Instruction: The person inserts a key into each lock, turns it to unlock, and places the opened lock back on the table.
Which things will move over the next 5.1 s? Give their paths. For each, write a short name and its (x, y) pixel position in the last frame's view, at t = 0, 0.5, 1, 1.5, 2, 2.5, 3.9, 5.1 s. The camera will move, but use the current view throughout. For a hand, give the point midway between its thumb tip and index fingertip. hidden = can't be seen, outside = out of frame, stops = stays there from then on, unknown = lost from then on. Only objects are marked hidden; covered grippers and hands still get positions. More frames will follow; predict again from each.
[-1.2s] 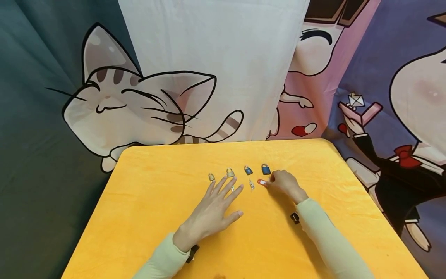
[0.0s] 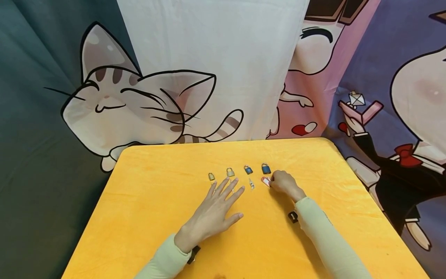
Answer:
key with red tag: (266, 181) (266, 181) (266, 181) (263, 181) (264, 177) (263, 172) (243, 175) (239, 185)
right hand: (272, 185) (269, 185) (268, 184) (267, 184) (269, 181) (268, 175) (248, 179) (238, 189)

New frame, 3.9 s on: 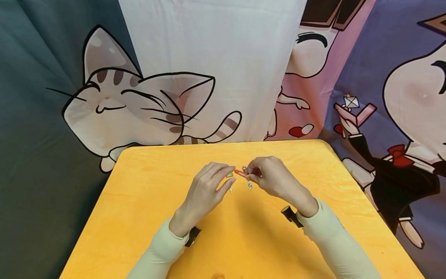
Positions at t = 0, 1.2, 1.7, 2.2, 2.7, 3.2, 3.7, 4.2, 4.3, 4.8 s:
key with red tag: (241, 173) (238, 183) (233, 187) (233, 182) (242, 186) (247, 187) (261, 183) (276, 184) (278, 184) (283, 184)
left hand: (235, 176) (236, 183) (232, 179) (231, 177) (228, 177) (228, 176) (229, 163) (246, 158) (249, 158) (262, 162)
right hand: (246, 177) (236, 187) (235, 184) (231, 184) (234, 183) (240, 181) (254, 176) (268, 176) (270, 176) (276, 178)

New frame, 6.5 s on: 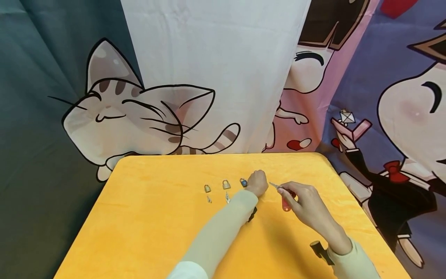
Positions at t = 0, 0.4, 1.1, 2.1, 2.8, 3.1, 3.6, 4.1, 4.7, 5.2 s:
key with red tag: (285, 199) (286, 200) (286, 201) (284, 197) (272, 195) (265, 193) (250, 194) (243, 196) (243, 197) (243, 201)
large blue padlock: hidden hidden (281, 177) (262, 163) (247, 166) (239, 168) (226, 169) (223, 172) (228, 177) (232, 180)
left hand: (265, 181) (267, 184) (281, 178) (261, 162) (245, 166) (236, 167) (223, 170) (220, 173) (224, 177) (229, 179)
right hand: (278, 192) (279, 194) (281, 194) (279, 190) (266, 187) (260, 185) (244, 187) (238, 187) (235, 189) (237, 191)

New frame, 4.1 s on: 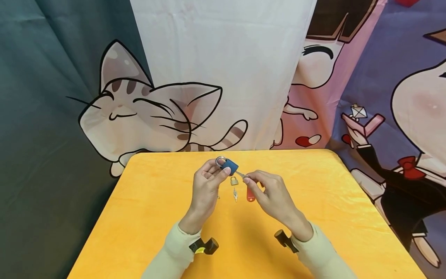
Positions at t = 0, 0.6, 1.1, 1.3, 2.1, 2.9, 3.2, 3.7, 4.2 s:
large blue padlock: (229, 166) (233, 170) (237, 173) stops
left hand: (227, 168) (230, 172) (235, 174) (236, 174) (235, 174) stops
right hand: (244, 182) (242, 184) (243, 186) (243, 185) (240, 188) (242, 191) (240, 192) (241, 189) (243, 187)

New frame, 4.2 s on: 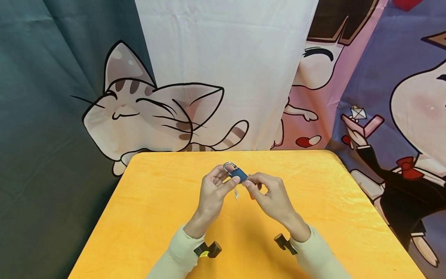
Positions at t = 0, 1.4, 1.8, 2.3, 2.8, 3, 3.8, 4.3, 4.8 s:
key with red tag: (249, 187) (245, 191) (240, 186) (237, 185) (239, 187) (239, 187) (247, 188) (263, 192) (273, 191)
large blue padlock: (238, 174) (243, 179) (242, 176) (240, 175) (241, 176) (241, 177) (248, 172) (261, 175) (272, 178)
left hand: (237, 176) (243, 182) (240, 178) (236, 176) (238, 177) (239, 177) (250, 176) (262, 177) (273, 179)
right hand: (245, 185) (246, 179) (245, 184) (241, 191) (239, 194) (238, 193) (262, 177) (273, 179) (275, 182)

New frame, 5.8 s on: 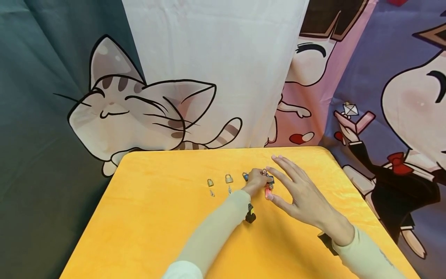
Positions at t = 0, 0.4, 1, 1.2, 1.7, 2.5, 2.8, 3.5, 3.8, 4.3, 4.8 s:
left hand: (271, 180) (273, 182) (270, 180) (268, 175) (273, 166) (269, 169) (248, 168) (220, 172) (217, 173) (216, 176) (216, 177)
right hand: (268, 184) (269, 184) (271, 184) (272, 182) (274, 179) (270, 178) (267, 177) (256, 176) (250, 172) (250, 171) (249, 179)

